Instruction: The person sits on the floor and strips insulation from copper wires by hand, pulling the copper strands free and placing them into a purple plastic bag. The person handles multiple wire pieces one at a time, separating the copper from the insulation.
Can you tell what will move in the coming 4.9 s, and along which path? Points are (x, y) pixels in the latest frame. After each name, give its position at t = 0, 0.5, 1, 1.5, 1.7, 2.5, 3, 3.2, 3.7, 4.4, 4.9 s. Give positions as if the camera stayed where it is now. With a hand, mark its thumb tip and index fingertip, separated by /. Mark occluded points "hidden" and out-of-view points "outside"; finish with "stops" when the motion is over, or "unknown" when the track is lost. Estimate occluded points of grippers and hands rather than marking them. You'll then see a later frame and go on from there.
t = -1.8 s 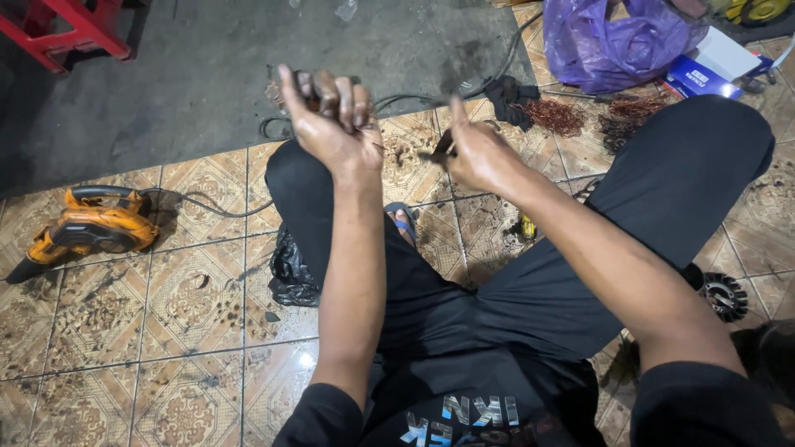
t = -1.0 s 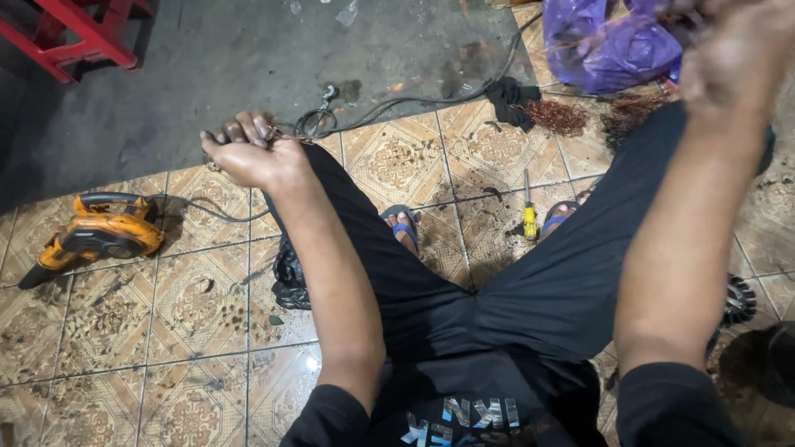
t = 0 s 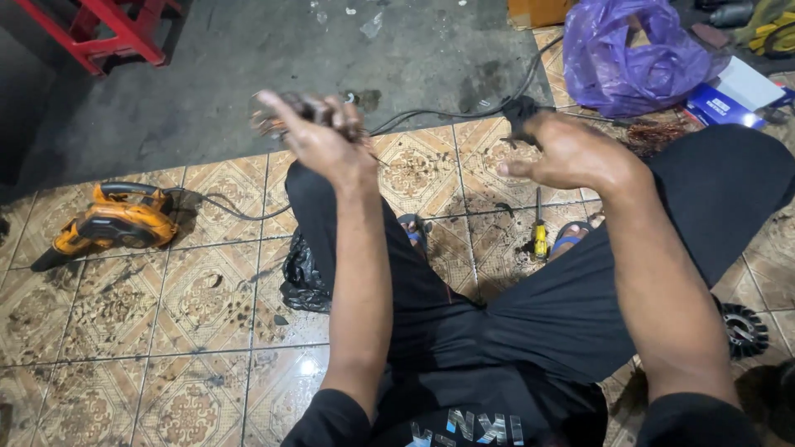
bundle of copper wire: (311, 122) (333, 108) (446, 113) (463, 117) (449, 108) (468, 113) (493, 130) (499, 140) (498, 135) (500, 140) (452, 116)
left hand: (264, 96)/(311, 115) (306, 79)/(348, 111) (470, 108)/(468, 134) (489, 119)/(465, 152) (474, 103)/(446, 146) (464, 94)/(455, 146) (503, 122)/(470, 164) (509, 127)/(480, 168) (495, 111)/(487, 161) (499, 113)/(495, 163) (438, 87)/(467, 138)
right hand: (499, 179)/(518, 141) (442, 160)/(443, 171) (478, 149)/(487, 127) (499, 135)/(523, 96) (513, 128)/(526, 95) (500, 112)/(497, 115) (506, 125)/(507, 120) (510, 132)/(512, 124) (510, 132)/(502, 94) (504, 123)/(512, 111) (500, 123)/(501, 95)

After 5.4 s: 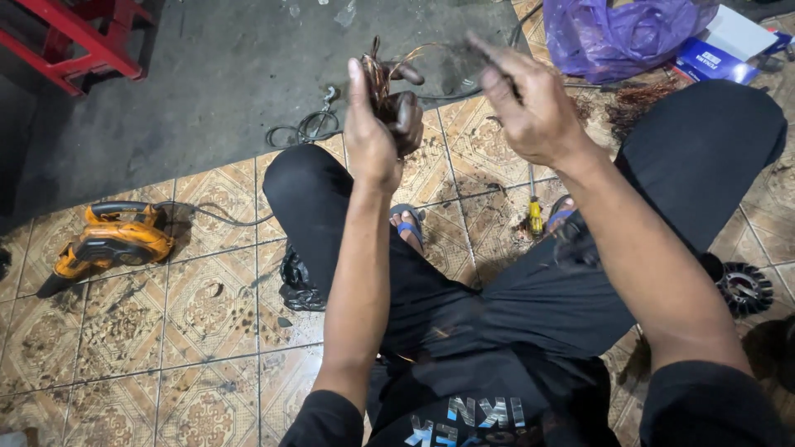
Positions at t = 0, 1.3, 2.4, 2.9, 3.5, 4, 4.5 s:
bundle of copper wire: (380, 97) (290, 119) (294, 105) (315, 97) (294, 113) (287, 108) (265, 143)
left hand: (351, 70)/(410, 81) (253, 94)/(301, 107) (273, 75)/(309, 114) (309, 68)/(349, 91) (269, 87)/(302, 106) (281, 80)/(314, 112) (232, 127)/(259, 126)
right hand: (489, 76)/(468, 44) (471, 110)/(483, 103) (476, 129)/(489, 152) (587, 22)/(539, 39) outside (545, 47)/(557, 72) (498, 108)/(524, 124)

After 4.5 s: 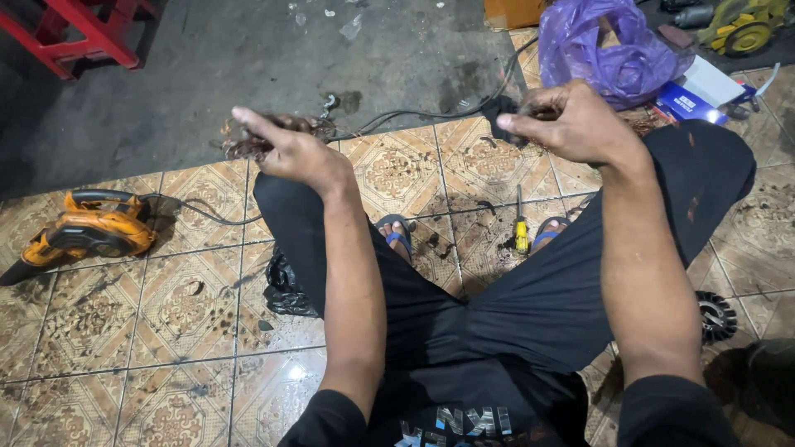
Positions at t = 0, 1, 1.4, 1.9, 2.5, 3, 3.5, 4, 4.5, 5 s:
bundle of copper wire: (276, 135) (223, 177) (217, 183) (207, 187) (229, 174) (310, 128) (301, 129) (337, 121) (454, 152) (453, 140)
left hand: (246, 117)/(271, 119) (174, 168)/(211, 155) (165, 170)/(205, 164) (160, 174)/(205, 174) (188, 167)/(203, 147) (267, 105)/(316, 131) (259, 110)/(321, 136) (320, 90)/(357, 132) (480, 139)/(472, 182) (486, 144)/(498, 158)
right hand: (501, 123)/(524, 140) (554, 124)/(529, 100) (582, 98)/(572, 77) (632, 69)/(635, 44) (731, 2)/outside (403, 196)/(386, 160) (425, 195)/(414, 187) (464, 174)/(450, 159) (480, 108)/(488, 99) (486, 99)/(496, 90)

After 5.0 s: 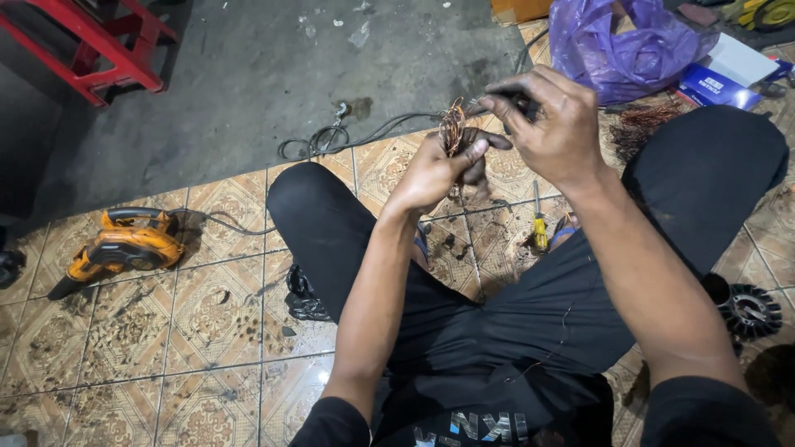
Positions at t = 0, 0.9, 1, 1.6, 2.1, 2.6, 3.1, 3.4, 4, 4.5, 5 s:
bundle of copper wire: (455, 142) (488, 137) (487, 136) (388, 120) (384, 125) (341, 138) (314, 150) (304, 157) (287, 160) (432, 142) (475, 129)
left hand: (488, 143)/(502, 157) (487, 137)/(498, 167) (492, 137)/(492, 172) (381, 104)/(415, 123) (409, 92)/(409, 111) (308, 110)/(342, 119) (278, 133)/(306, 140) (259, 143)/(290, 148) (236, 165)/(281, 164) (425, 152)/(441, 154) (475, 138)/(488, 118)
right hand: (485, 98)/(495, 89) (496, 88)/(500, 73) (498, 88)/(502, 72) (469, 138)/(458, 97) (458, 169)/(435, 163) (436, 175)/(421, 136) (467, 169)/(489, 201) (500, 162)/(494, 173) (521, 140)/(515, 149) (471, 137)/(453, 117) (491, 115)/(481, 101)

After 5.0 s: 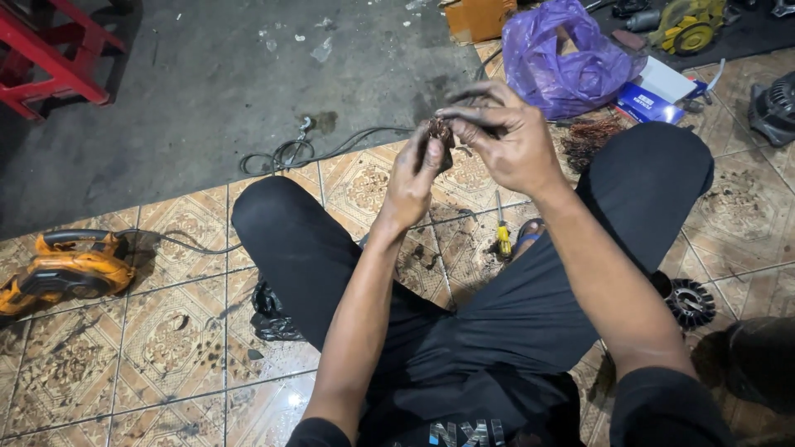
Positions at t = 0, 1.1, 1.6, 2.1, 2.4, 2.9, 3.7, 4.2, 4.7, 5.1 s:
bundle of copper wire: (439, 139) (425, 136) (457, 144) (470, 156) (476, 157) (475, 160) (319, 154) (364, 119) (403, 120) (425, 115)
left hand: (439, 147)/(450, 129) (443, 134)/(454, 141) (462, 158)/(455, 175) (494, 175)/(479, 182) (490, 175)/(460, 191) (473, 175)/(461, 191) (300, 144)/(349, 164) (368, 105)/(397, 145) (422, 128)/(431, 162) (414, 130)/(425, 140)
right hand: (453, 125)/(444, 112) (435, 131)/(424, 101) (437, 121)/(427, 107) (475, 91)/(468, 112) (477, 101)/(484, 139) (490, 96)/(485, 144) (415, 141)/(402, 161) (428, 130)/(420, 125) (426, 134)/(427, 129) (439, 128)/(424, 123)

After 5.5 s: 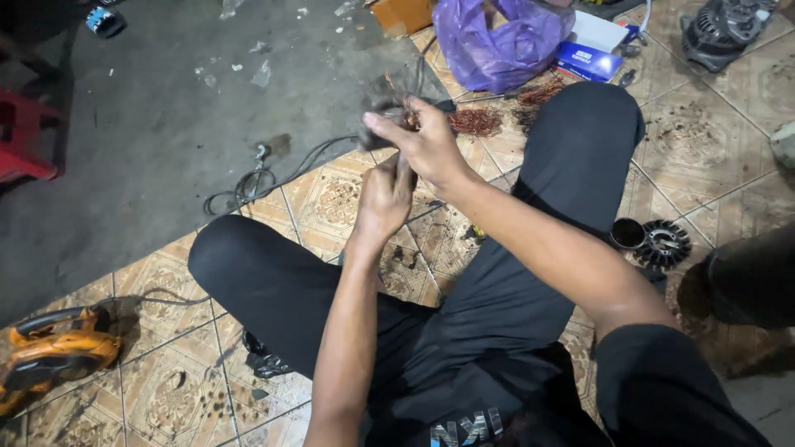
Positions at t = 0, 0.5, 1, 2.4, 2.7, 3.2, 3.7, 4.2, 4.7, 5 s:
bundle of copper wire: (407, 134) (410, 177) (412, 191) (425, 179) (417, 173) (418, 172) (421, 182) (431, 198) (422, 185) (418, 178)
left hand: (407, 156)/(414, 190) (440, 208)/(435, 204) (434, 244)/(454, 220) (459, 205)/(449, 195) (441, 198)/(438, 197) (430, 191)/(423, 198) (440, 211)/(444, 211) (453, 216)/(455, 224) (458, 200)/(451, 203) (438, 196)/(436, 201)
right hand: (365, 119)/(369, 108) (401, 88)/(398, 137) (386, 120)/(401, 170) (382, 138)/(408, 164) (378, 130)/(407, 168) (398, 124)/(410, 156) (392, 123)/(427, 151) (390, 142)/(431, 166) (373, 141)/(407, 174) (387, 131)/(405, 162)

